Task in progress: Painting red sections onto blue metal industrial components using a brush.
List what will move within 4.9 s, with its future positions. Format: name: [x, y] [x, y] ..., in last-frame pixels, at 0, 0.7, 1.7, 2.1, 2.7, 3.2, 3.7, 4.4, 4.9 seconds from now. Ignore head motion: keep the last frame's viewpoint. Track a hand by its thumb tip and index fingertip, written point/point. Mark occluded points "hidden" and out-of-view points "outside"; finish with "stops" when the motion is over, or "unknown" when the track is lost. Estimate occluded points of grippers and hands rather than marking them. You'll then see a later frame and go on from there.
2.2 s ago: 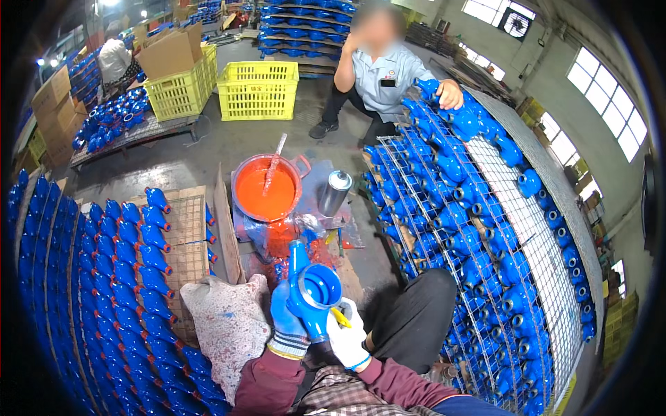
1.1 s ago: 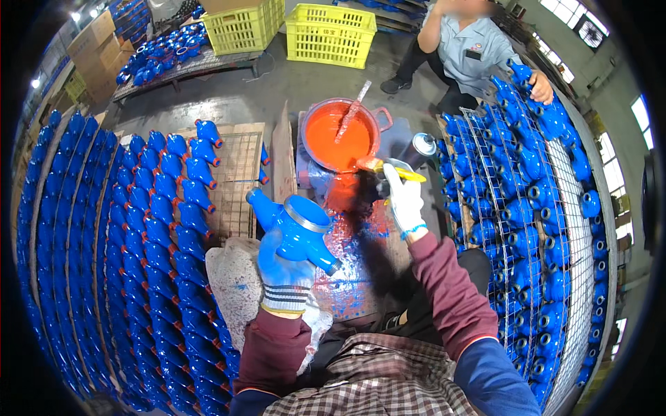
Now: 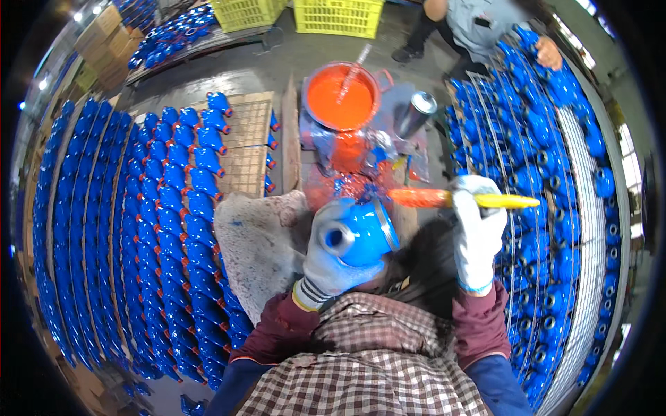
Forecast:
yellow-handled paintbrush: [458, 199] [458, 260] [462, 211] [430, 168] [444, 205] [432, 184] [442, 177] [471, 233] [439, 199]
blue metal valve body: [357, 232] [370, 236] [361, 238] [376, 254] [369, 259] [399, 260] [402, 259] [386, 257] [388, 281]
left hand: [376, 254]/[351, 211] [400, 267]/[363, 212] [322, 213]/[374, 212] [384, 276]/[385, 225] [346, 255]/[369, 234] [335, 220]/[418, 221] [403, 275]/[419, 239] [387, 286]/[382, 216] [369, 301]/[398, 244]
right hand: [455, 192]/[459, 181] [428, 256]/[445, 251] [479, 210]/[473, 195] [410, 179]/[424, 175] [456, 202]/[451, 196] [441, 187]/[423, 188] [434, 187]/[434, 175] [459, 236]/[470, 228] [458, 192]/[445, 181]

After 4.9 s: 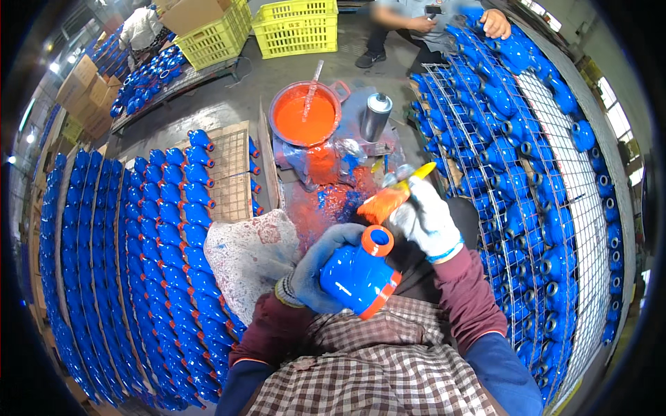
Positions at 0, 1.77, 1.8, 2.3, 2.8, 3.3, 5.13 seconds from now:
yellow-handled paintbrush: [398, 191] [435, 208] [439, 208] [480, 206] [445, 217] [450, 196] [621, 142]
blue metal valve body: [360, 275] [351, 237] [353, 237] [328, 217] [280, 199] [200, 240] hidden
left hand: [342, 295]/[366, 240] [364, 261]/[342, 240] [365, 262]/[345, 243] [330, 226]/[319, 193] [237, 197]/[266, 179] [199, 236]/[193, 234] [330, 248]/[335, 215]
right hand: [414, 180]/[400, 173] [435, 193]/[434, 195] [435, 193]/[435, 194] [491, 194]/[484, 193] [456, 214]/[452, 206] [460, 194]/[452, 188] [600, 142]/[612, 136]

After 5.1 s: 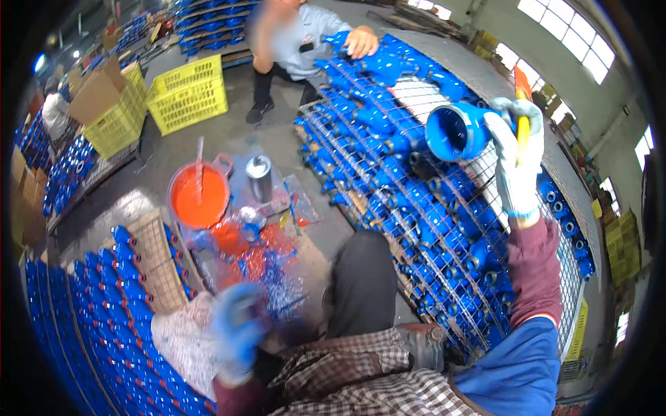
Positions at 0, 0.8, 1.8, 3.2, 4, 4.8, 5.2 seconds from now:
yellow-handled paintbrush: [522, 112] [260, 217] [268, 224] [288, 283] [252, 234] [291, 242] [316, 231]
blue metal valve body: [461, 132] [179, 294] [207, 300] [241, 308] [268, 309] [282, 301] [271, 305]
left hand: [243, 318]/[240, 287] [150, 322]/[162, 280] [206, 315]/[188, 288] [192, 311]/[237, 283] [278, 328]/[248, 287] [229, 309]/[260, 288] [225, 306]/[255, 278]
right hand: [495, 124]/[509, 111] [261, 216]/[263, 202] [270, 220]/[268, 211] [281, 292]/[285, 275] [256, 250]/[237, 247] [283, 246]/[281, 243] [320, 229]/[317, 226]

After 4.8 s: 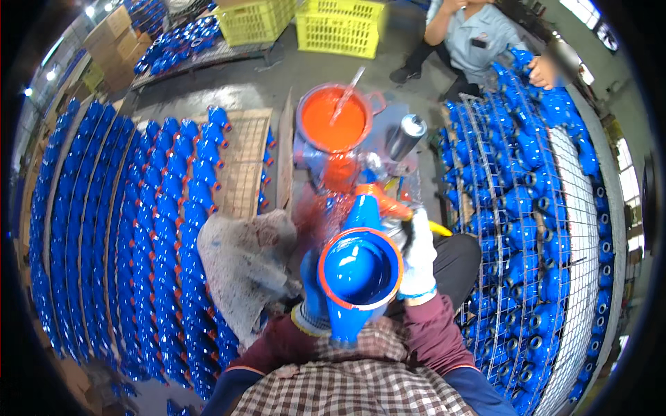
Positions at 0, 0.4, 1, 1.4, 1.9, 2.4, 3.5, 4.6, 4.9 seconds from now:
yellow-handled paintbrush: [410, 216] [436, 217] [411, 189] [430, 248] [390, 227] [428, 238] [449, 238] [439, 231] [445, 230]
blue metal valve body: [359, 265] [362, 268] [370, 270] [355, 268] [344, 305] [338, 271] [328, 240] [328, 247] [336, 242]
left hand: [304, 250]/[350, 244] [327, 251]/[362, 234] [361, 289]/[378, 255] [357, 293]/[354, 243] [318, 289]/[361, 264] [342, 297]/[329, 251] [339, 265]/[311, 224] [340, 267]/[313, 233] [349, 264]/[320, 227]
right hand: [402, 216]/[398, 212] [442, 218]/[439, 213] [397, 209]/[401, 194] [399, 249]/[413, 239] [405, 225]/[394, 214] [430, 236]/[435, 226] [460, 237]/[454, 232] [446, 228]/[442, 226] [451, 226]/[446, 226]

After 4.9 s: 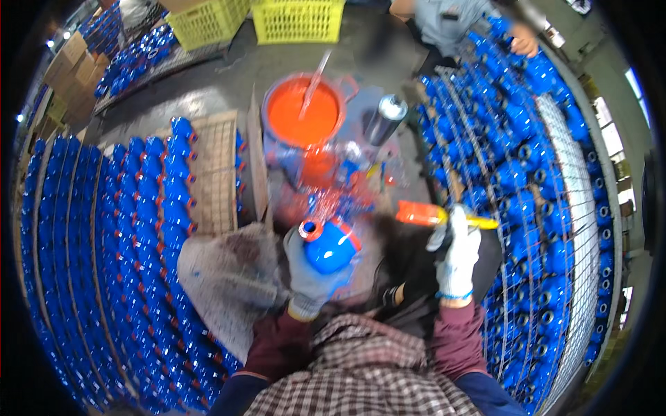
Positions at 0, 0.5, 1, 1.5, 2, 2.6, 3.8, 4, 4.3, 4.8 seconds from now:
yellow-handled paintbrush: [445, 216] [417, 233] [426, 239] [403, 267] [384, 284] [431, 241] [408, 274] [450, 226] [493, 173] [473, 175]
blue metal valve body: [329, 244] [346, 262] [346, 259] [338, 260] [321, 243] [338, 247] [296, 239] [202, 255] [138, 221] [213, 245]
left hand: [347, 265]/[309, 230] [357, 279]/[330, 249] [357, 280]/[346, 266] [350, 275]/[326, 247] [345, 262]/[300, 226] [352, 268]/[317, 229] [288, 252]/[268, 220] [167, 253]/[185, 223] [118, 229]/[132, 209] [224, 241]/[199, 245]
right hand: [452, 212]/[445, 211] [423, 225]/[420, 221] [411, 241]/[422, 230] [398, 280]/[404, 264] [389, 291]/[385, 281] [424, 252]/[432, 237] [402, 290]/[407, 279] [446, 241]/[457, 231] [508, 178]/[502, 165] [490, 182]/[481, 171]

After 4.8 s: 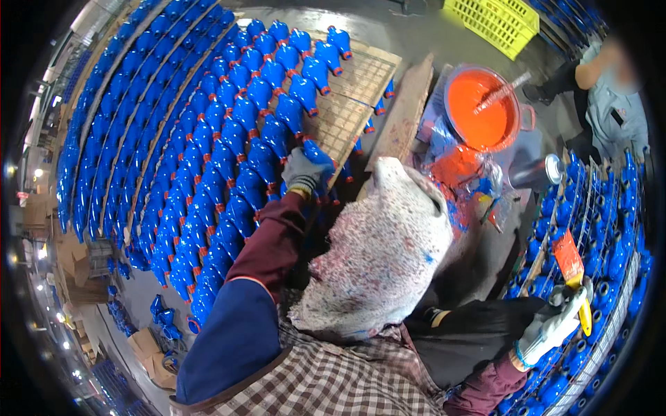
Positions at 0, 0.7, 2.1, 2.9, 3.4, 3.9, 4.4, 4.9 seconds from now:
yellow-handled paintbrush: [575, 281] hidden hidden [516, 312] [483, 304] [520, 208] [497, 151] [537, 247]
blue metal valve body: [315, 161] hidden hidden hidden [314, 147] stops
blue metal valve body: hidden hidden hidden [483, 256] [434, 208] [409, 193] [393, 180] [428, 227]
left hand: [333, 166]/[304, 153] [304, 171]/[288, 158] [207, 221]/[193, 201] [481, 315]/[484, 222] [379, 167]/[444, 169] [361, 167]/[410, 162] [358, 163]/[400, 156] [411, 245]/[418, 199]

